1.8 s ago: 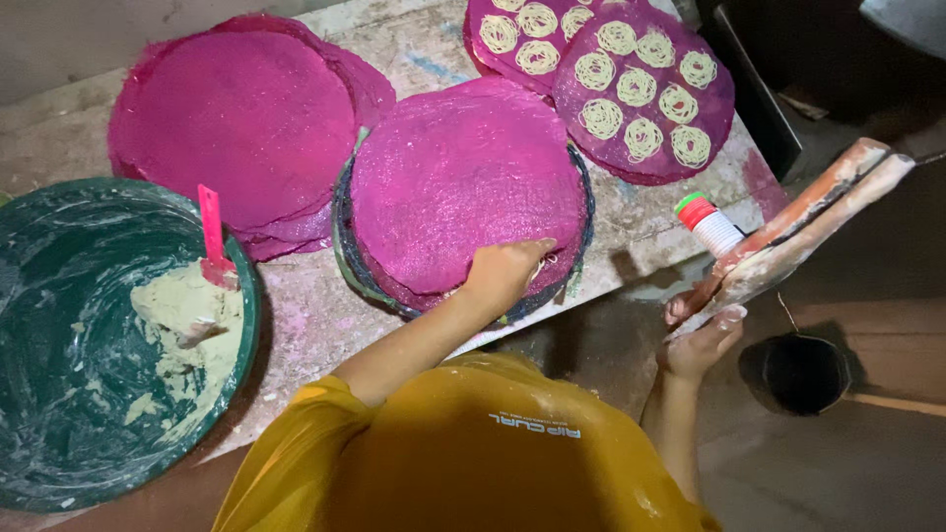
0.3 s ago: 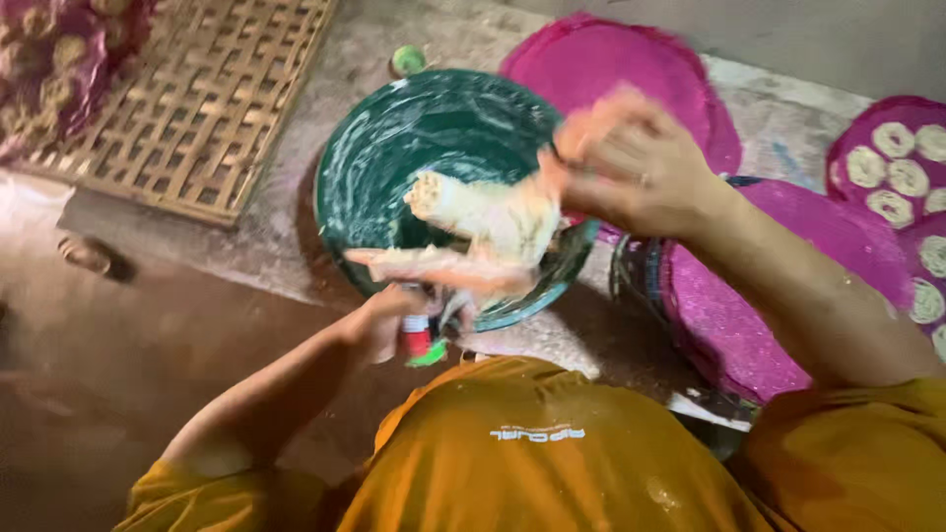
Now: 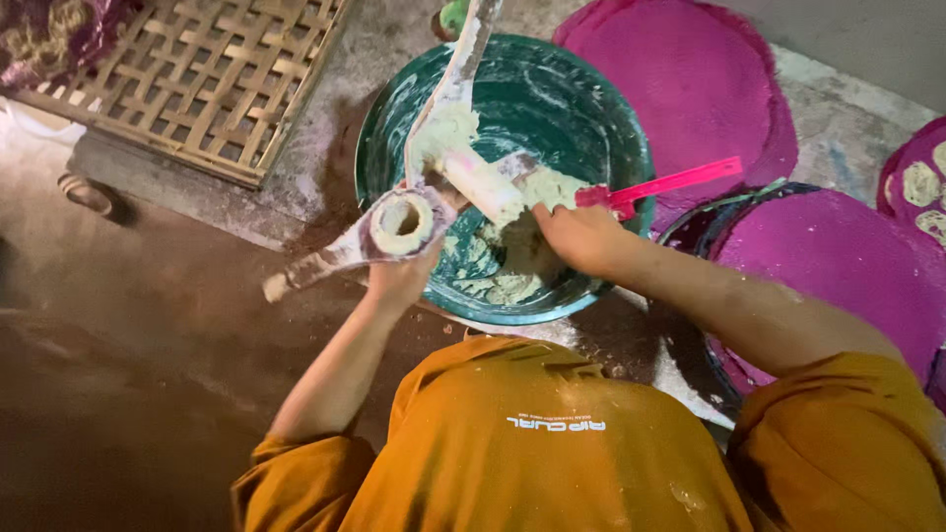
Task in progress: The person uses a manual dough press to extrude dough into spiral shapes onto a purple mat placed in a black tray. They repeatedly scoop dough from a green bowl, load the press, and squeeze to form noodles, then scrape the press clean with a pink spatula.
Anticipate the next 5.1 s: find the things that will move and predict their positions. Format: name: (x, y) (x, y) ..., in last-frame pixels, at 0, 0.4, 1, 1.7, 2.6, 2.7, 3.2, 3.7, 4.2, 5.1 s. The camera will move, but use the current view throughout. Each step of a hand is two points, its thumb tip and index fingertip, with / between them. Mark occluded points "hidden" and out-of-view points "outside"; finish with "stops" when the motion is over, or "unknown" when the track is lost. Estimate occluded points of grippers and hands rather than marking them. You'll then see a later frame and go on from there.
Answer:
wooden dough press: (414, 214) (422, 198) (423, 180) (435, 156) (472, 185) (464, 190) (555, 232) (760, 365) (874, 346) (806, 311)
flat wooden scooping stick: hidden (574, 214) (510, 177) (507, 189) (509, 209) (501, 217) (530, 237) (559, 255) stops
left hand: (444, 220)/(433, 204) (454, 213)/(399, 147) (463, 184)/(447, 138) (445, 176)/(421, 128) (472, 189)/(456, 121) (469, 205)/(445, 128) (540, 276)/(550, 264) (731, 386)/(739, 358) (806, 379)/(867, 304) (737, 178)/(753, 200)
right hand: (557, 233)/(545, 211) (616, 225)/(607, 215) (620, 212)/(583, 187) (550, 226)/(531, 198) (549, 235)/(543, 210) (553, 253)/(529, 216) (730, 216)/(732, 114) (877, 447)/(872, 402) outside/(815, 405) (833, 362)/(817, 395)

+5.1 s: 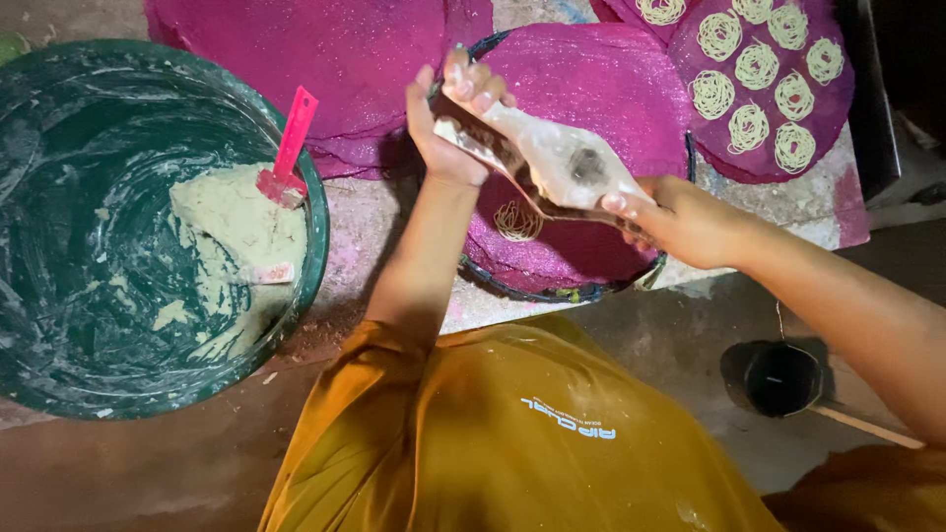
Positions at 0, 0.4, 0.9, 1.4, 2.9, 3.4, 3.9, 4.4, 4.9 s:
wooden dough press: (562, 166) (565, 157) (575, 138) (550, 163) (539, 80) (548, 89) (532, 63) (549, 38) (561, 11)
left hand: (424, 70)/(450, 85) (430, 65)/(455, 79) (482, 127)/(512, 134) (402, 69)/(481, 58) (452, 72)/(496, 92) (427, 7)/(465, 6) outside outside outside/(525, 36)
right hand: (607, 200)/(623, 230) (615, 192)/(637, 223) (616, 174)/(616, 198) (615, 179)/(596, 227) (583, 106)/(589, 139) (605, 106)/(608, 167) (575, 72)/(593, 123) (589, 53)/(608, 97) (600, 39)/(599, 75)

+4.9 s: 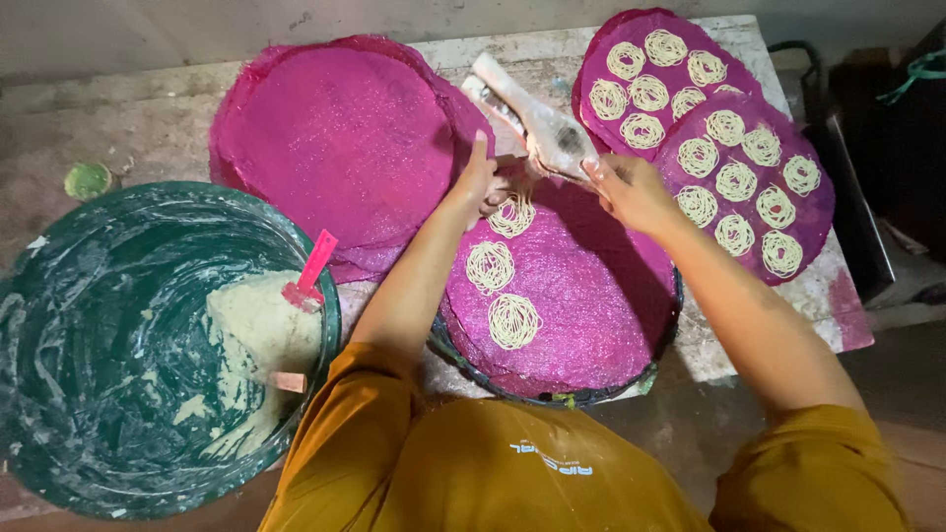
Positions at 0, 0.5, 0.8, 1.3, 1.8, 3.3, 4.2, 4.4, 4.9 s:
wooden dough press: (556, 139) (581, 140) (484, 388) (402, 473) (277, 381) (189, 429) (175, 426) (171, 425) (179, 423)
flat wooden scooping stick: (284, 381) (284, 381) (284, 381) (284, 381) hidden (279, 338) (259, 380) stops
pink spatula: (312, 269) (312, 269) (312, 269) (312, 269) (312, 269) (312, 269) (276, 232) (236, 229) (266, 204)
left hand: (484, 124)/(527, 154) (502, 197)/(491, 149) (532, 393)/(545, 399) (340, 455)/(357, 423) (324, 404)/(334, 379) (212, 391)/(143, 389) (205, 393)/(150, 385) (209, 387)/(157, 381) (207, 395)/(141, 386)
right hand: (591, 162)/(593, 189) (610, 182)/(601, 185) (577, 405)/(604, 330) (540, 509)/(553, 465) (321, 274)/(276, 272) (385, 295)/(380, 283) (357, 203)/(357, 200) (283, 208)/(285, 210) (305, 204)/(317, 202)

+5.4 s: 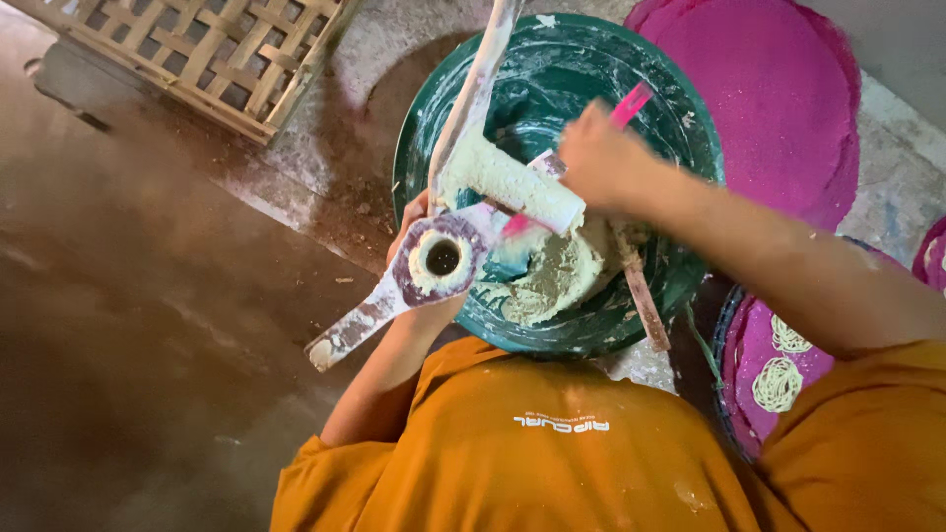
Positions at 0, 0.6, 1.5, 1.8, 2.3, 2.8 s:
wooden dough press: (446, 244) (442, 225) (432, 227) (424, 216) (432, 217) (433, 218)
pink spatula: (584, 152) (537, 110) (538, 237) (524, 225) (638, 231) (611, 119)
left hand: (483, 232)/(447, 187) (483, 219)/(460, 180) (475, 216)/(445, 180) stops
right hand: (563, 189)/(563, 176) (532, 137)/(527, 132) (557, 277)/(553, 278) (551, 281)/(525, 278) (612, 243)/(604, 235) (544, 163)/(547, 167)

